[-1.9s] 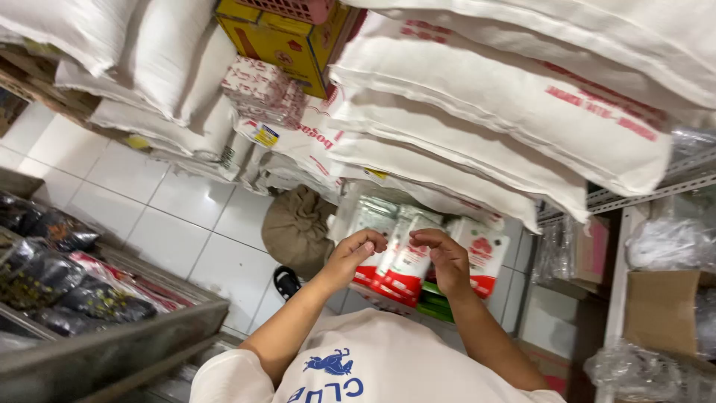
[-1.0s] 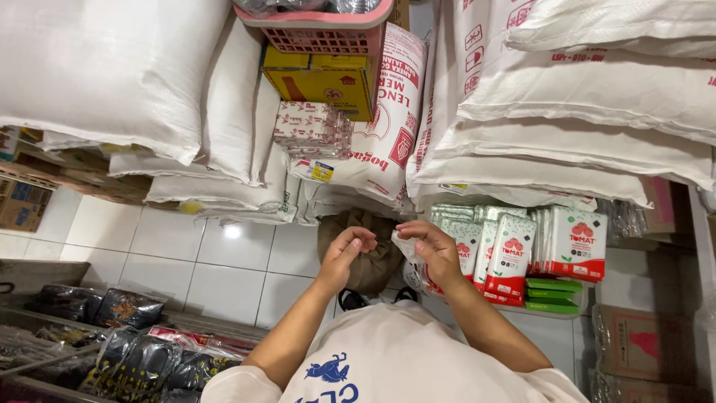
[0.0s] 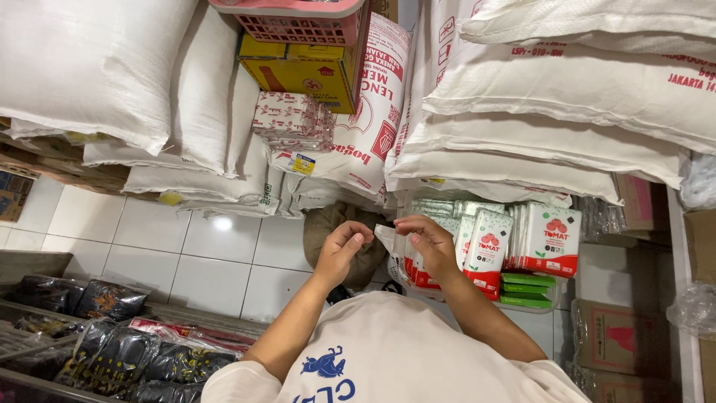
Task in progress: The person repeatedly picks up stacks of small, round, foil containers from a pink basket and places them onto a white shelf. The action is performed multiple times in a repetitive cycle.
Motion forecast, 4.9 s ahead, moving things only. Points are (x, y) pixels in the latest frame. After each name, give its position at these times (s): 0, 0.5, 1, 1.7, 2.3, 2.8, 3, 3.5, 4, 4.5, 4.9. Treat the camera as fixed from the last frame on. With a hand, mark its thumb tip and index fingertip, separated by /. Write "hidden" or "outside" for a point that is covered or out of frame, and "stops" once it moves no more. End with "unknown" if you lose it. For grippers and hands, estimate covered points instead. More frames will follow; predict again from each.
wrapped stack of foil cups: hidden outside outside outside outside outside outside (278, 150) (326, 192) (376, 236) (374, 270)
left hand: (360, 236)/(368, 233) (360, 241)/(366, 238) (337, 232)/(344, 229) (251, 141)/(259, 141) outside (250, 17)/outside (241, 47)/outside (236, 118)/(263, 123) (309, 145)/(316, 162) (370, 221)/(386, 213) (386, 244)/(393, 251)
right hand: (412, 238)/(401, 229) (410, 231)/(400, 224) (392, 222)/(381, 216) (275, 146)/(271, 137) outside outside outside (307, 123)/(300, 120) (370, 192)/(353, 192) (394, 241)/(404, 234) (403, 278)/(401, 267)

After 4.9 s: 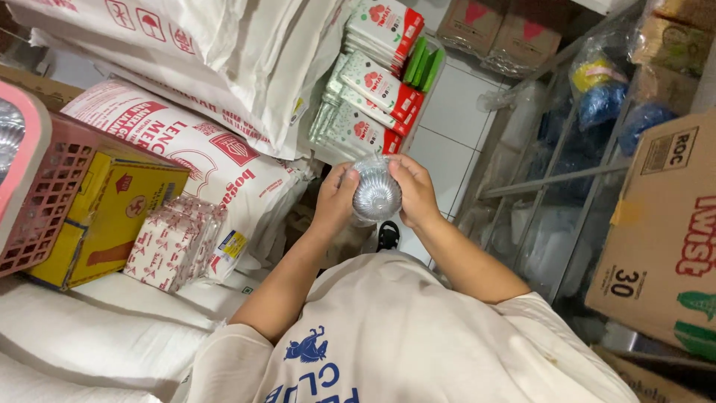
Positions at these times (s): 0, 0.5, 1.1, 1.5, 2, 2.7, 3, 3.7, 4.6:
wrapped stack of foil cups: (376, 191) (382, 230) (441, 222) (470, 200) (497, 190) (504, 60) (524, 14) outside outside
left hand: (355, 170)/(362, 166) (364, 199)/(378, 204) (414, 193)/(454, 204) (428, 173)/(460, 173) (451, 165)/(481, 168) (467, 43)/(491, 57) (483, 4)/(498, 26) outside outside
right hand: (394, 163)/(381, 162) (413, 210)/(396, 206) (470, 203)/(462, 191) (475, 229)/(489, 199) (508, 214)/(521, 172) (532, 47)/(511, 37) outside outside outside

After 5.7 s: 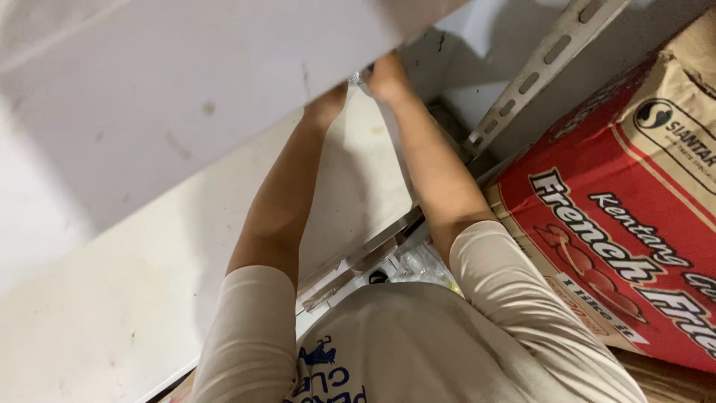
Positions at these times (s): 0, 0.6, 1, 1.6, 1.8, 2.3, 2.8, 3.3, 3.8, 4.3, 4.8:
wrapped stack of foil cups: (358, 77) (352, 69) (321, 87) hidden hidden hidden hidden hidden hidden hidden hidden
left hand: (345, 89)/(335, 65) (325, 95)/(315, 77) (245, 262)/(231, 237) outside outside outside outside outside outside outside outside
right hand: (364, 73)/(369, 51) (355, 78)/(363, 39) (292, 231)/(275, 212) (229, 392)/(204, 397) outside outside outside outside outside outside outside

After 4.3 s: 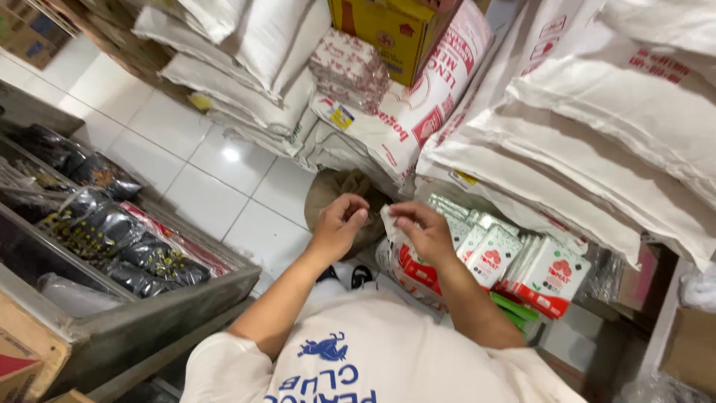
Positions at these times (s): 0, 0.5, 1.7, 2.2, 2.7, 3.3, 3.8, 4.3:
wrapped stack of foil cups: hidden hidden outside (344, 96) (338, 134) (354, 124) (353, 158) (359, 267)
left hand: (365, 215)/(366, 209) (339, 161)/(344, 156) outside (343, 63)/(360, 83) (349, 93)/(361, 120) (372, 113)/(376, 132) (385, 147)/(384, 171) (390, 243)/(388, 266)
right hand: (400, 221)/(394, 209) (376, 177)/(371, 167) outside (365, 85)/(384, 79) (375, 121)/(383, 116) (320, 111)/(335, 86) (333, 146)/(367, 140) (380, 300)/(389, 282)

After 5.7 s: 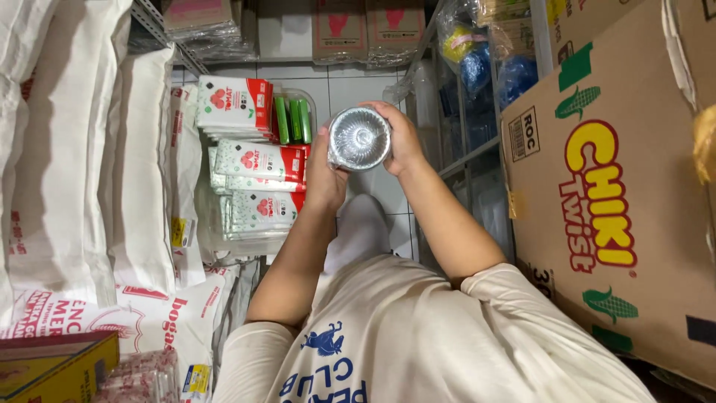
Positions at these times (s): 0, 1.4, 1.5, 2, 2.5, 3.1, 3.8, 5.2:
wrapped stack of foil cups: (359, 139) outside outside outside outside outside outside hidden
left hand: (320, 131)/(339, 121) outside outside outside outside outside outside outside
right hand: (382, 106)/(363, 106) outside outside outside outside outside outside outside

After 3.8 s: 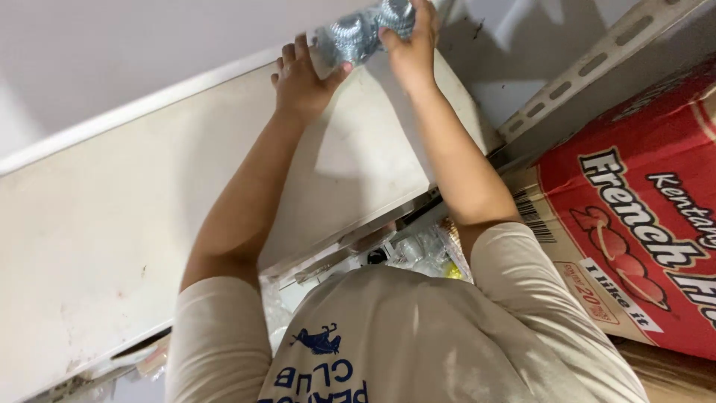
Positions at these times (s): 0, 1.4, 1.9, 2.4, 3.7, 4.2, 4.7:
left hand: (353, 68)/(303, 29) outside outside outside outside outside outside
right hand: (385, 31)/outside outside outside outside outside outside outside

